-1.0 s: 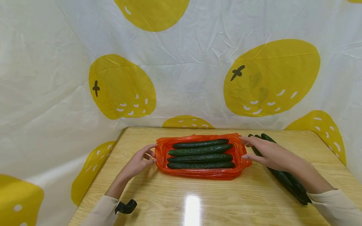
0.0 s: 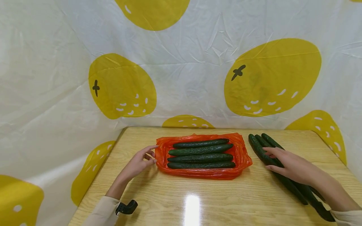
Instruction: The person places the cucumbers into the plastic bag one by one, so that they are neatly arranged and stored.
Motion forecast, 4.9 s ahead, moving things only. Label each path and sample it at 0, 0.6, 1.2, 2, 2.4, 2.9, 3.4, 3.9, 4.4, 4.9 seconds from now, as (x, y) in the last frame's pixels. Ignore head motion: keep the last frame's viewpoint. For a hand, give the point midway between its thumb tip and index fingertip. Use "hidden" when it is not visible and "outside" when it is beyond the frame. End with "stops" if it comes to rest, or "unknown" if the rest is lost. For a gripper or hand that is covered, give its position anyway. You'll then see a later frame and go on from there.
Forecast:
thick dark green cucumber: (276, 171) (276, 171) (274, 171) (270, 177) (270, 178) (271, 175) (269, 160) (262, 145) (253, 142) (243, 142)
right hand: (268, 159) (272, 163) (271, 163) (260, 162) (259, 161) (262, 160) (265, 151) (262, 140) (253, 141) (242, 143)

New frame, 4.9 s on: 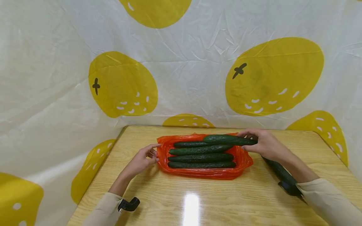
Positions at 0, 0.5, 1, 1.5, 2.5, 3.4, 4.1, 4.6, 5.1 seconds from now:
thick dark green cucumber: (244, 141) (228, 143) (215, 147) (207, 153) (203, 160) stops
right hand: (243, 143) (229, 145) (215, 148) (205, 153) (202, 161) (226, 155) (250, 145) (262, 148) (268, 153)

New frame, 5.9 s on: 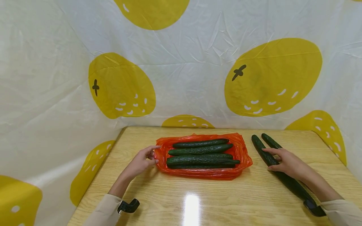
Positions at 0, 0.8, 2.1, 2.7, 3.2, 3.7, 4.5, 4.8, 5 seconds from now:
curved dark green cucumber: (280, 172) (276, 169) (262, 148) (249, 144) (235, 143) (224, 140) (209, 143) (207, 145) (205, 147)
right hand: (269, 160) (269, 157) (261, 144) (250, 144) (238, 144) (227, 142) (210, 144) (206, 146) (203, 148)

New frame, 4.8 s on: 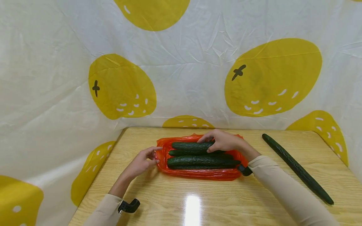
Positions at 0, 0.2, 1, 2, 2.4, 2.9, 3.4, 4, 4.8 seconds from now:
right hand: (206, 148) (203, 150) (201, 152) (218, 149) (232, 149) (249, 146) (265, 149) (282, 152) (290, 155)

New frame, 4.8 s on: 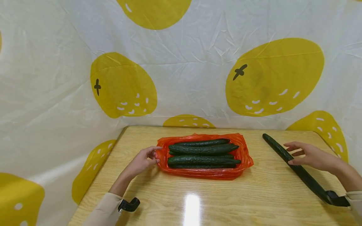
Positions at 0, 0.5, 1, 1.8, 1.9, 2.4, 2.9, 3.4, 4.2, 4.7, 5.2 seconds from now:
long slender dark green cucumber: (299, 168) (299, 168) (299, 168) (297, 169) (297, 169) (294, 168) (290, 161) (284, 153) (268, 143) (256, 138) (244, 134)
right hand: (290, 154) (292, 157) (291, 157) (293, 159) (292, 159) (292, 161) (290, 157) (285, 150) (267, 141) (257, 137) (244, 134)

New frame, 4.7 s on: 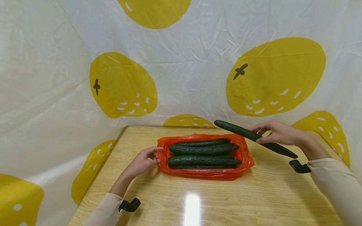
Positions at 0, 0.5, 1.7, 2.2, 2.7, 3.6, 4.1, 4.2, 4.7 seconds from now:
long slender dark green cucumber: (257, 138) (245, 134) (216, 134) (207, 134) (203, 137) (203, 142) stops
right hand: (257, 136) (245, 133) (218, 133) (209, 134) (204, 137) (206, 142) (210, 141) (212, 141) (219, 140)

